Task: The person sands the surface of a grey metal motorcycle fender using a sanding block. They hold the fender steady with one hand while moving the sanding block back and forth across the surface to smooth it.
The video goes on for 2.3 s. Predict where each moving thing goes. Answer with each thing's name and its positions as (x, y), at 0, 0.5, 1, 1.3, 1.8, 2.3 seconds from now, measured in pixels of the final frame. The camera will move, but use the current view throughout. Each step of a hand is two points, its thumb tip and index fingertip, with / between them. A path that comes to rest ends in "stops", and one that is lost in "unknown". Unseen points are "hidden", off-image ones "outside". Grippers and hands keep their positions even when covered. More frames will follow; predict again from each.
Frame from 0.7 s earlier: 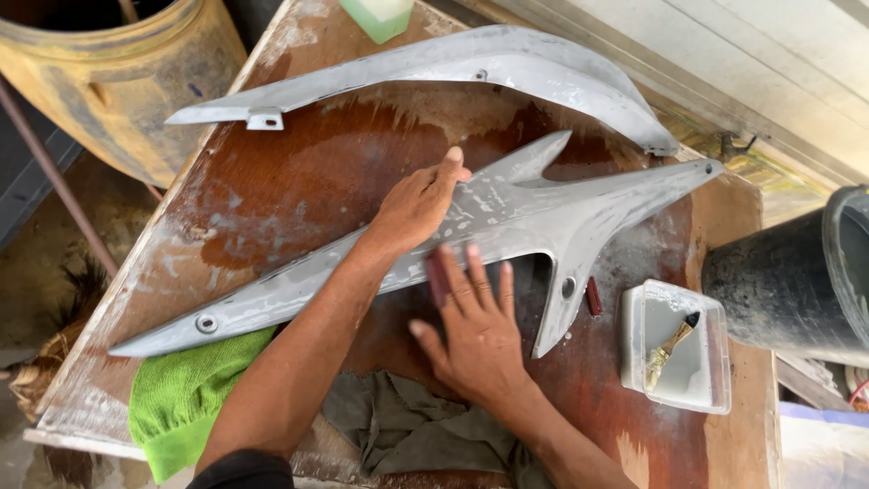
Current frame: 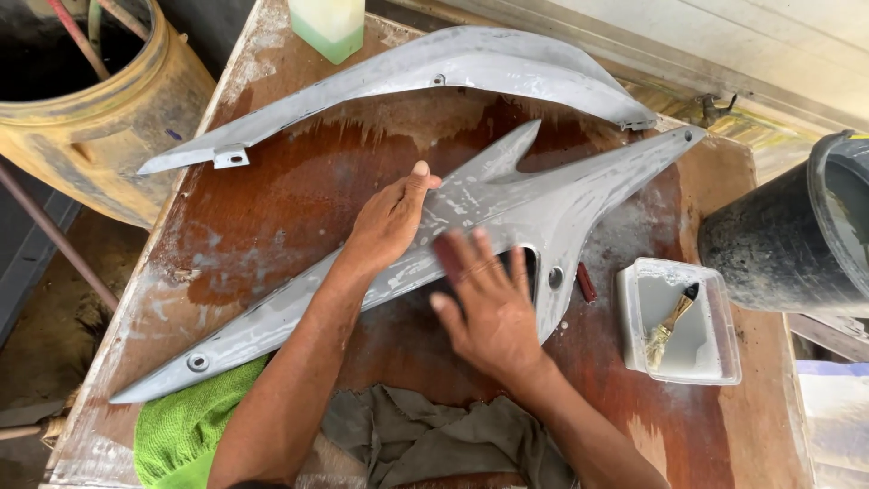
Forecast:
dark red sanding block: (449, 255) (441, 239) (450, 226) (468, 212) (460, 218) (498, 202)
right hand: (433, 296)/(440, 247) (433, 268)/(434, 230) (445, 252)/(444, 217) (455, 232)/(457, 199) (449, 240)/(447, 210) (491, 221)/(487, 195)

